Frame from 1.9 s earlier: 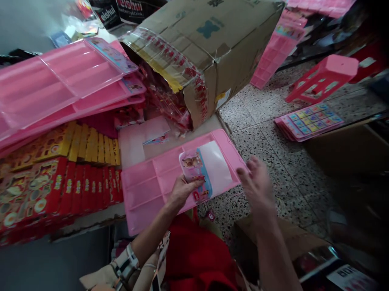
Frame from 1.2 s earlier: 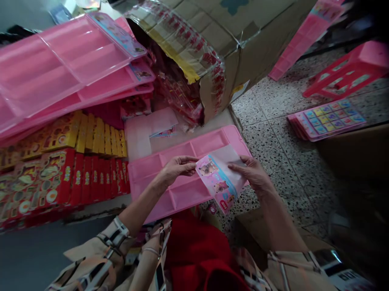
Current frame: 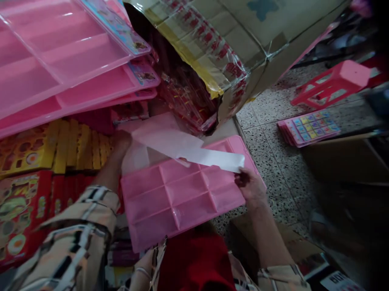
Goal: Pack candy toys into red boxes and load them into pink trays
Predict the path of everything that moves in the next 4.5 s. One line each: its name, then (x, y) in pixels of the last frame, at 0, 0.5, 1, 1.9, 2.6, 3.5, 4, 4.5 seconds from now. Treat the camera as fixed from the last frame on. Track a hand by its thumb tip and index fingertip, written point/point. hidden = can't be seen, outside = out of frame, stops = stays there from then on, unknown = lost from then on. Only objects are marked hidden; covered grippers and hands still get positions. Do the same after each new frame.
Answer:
pink compartment tray: (188, 192) (188, 192) (188, 192) (188, 192) (188, 192) (188, 192) (188, 192) (193, 183)
pink and blue cartoon sticker strip: (213, 158) (297, 191) (316, 248) (231, 161) (231, 163) (230, 163) (235, 163) (228, 164)
right hand: (240, 169)/(242, 170) (342, 211)/(339, 205) outside/(382, 289) (268, 181)/(267, 183) (270, 182)/(270, 184) (270, 183)/(270, 186) (268, 182)/(267, 185) (256, 183)/(267, 187)

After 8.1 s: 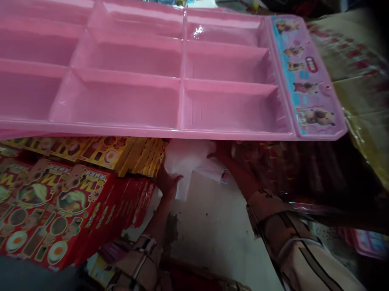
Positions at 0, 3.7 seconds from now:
stack of sticker sheets: (193, 162) (212, 165)
left hand: (182, 174)/(166, 164) (205, 181)/(202, 170)

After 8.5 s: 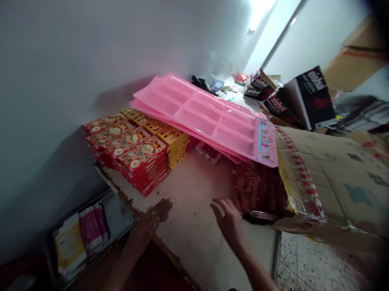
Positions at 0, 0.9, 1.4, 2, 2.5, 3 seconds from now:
pink compartment tray: (204, 113) (150, 195) (193, 235) (204, 245) (209, 244) (222, 249)
pink and blue cartoon sticker strip: (266, 141) (239, 233) outside outside outside outside
right hand: (214, 207)/(212, 204) (182, 267)/(178, 256) outside/(202, 290) (197, 279)/(198, 266) (196, 280)/(198, 269) outside

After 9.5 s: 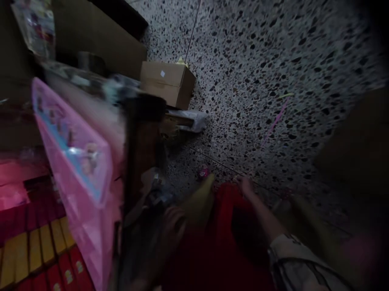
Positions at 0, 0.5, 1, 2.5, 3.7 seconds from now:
pink compartment tray: (76, 190) (76, 190) (76, 190) (81, 208) (81, 200)
pink and blue cartoon sticker strip: (68, 137) (68, 137) (68, 137) (92, 133) (86, 130)
left hand: (185, 220)/(188, 219) outside outside (19, 100)/(36, 107) (0, 96)/(21, 104)

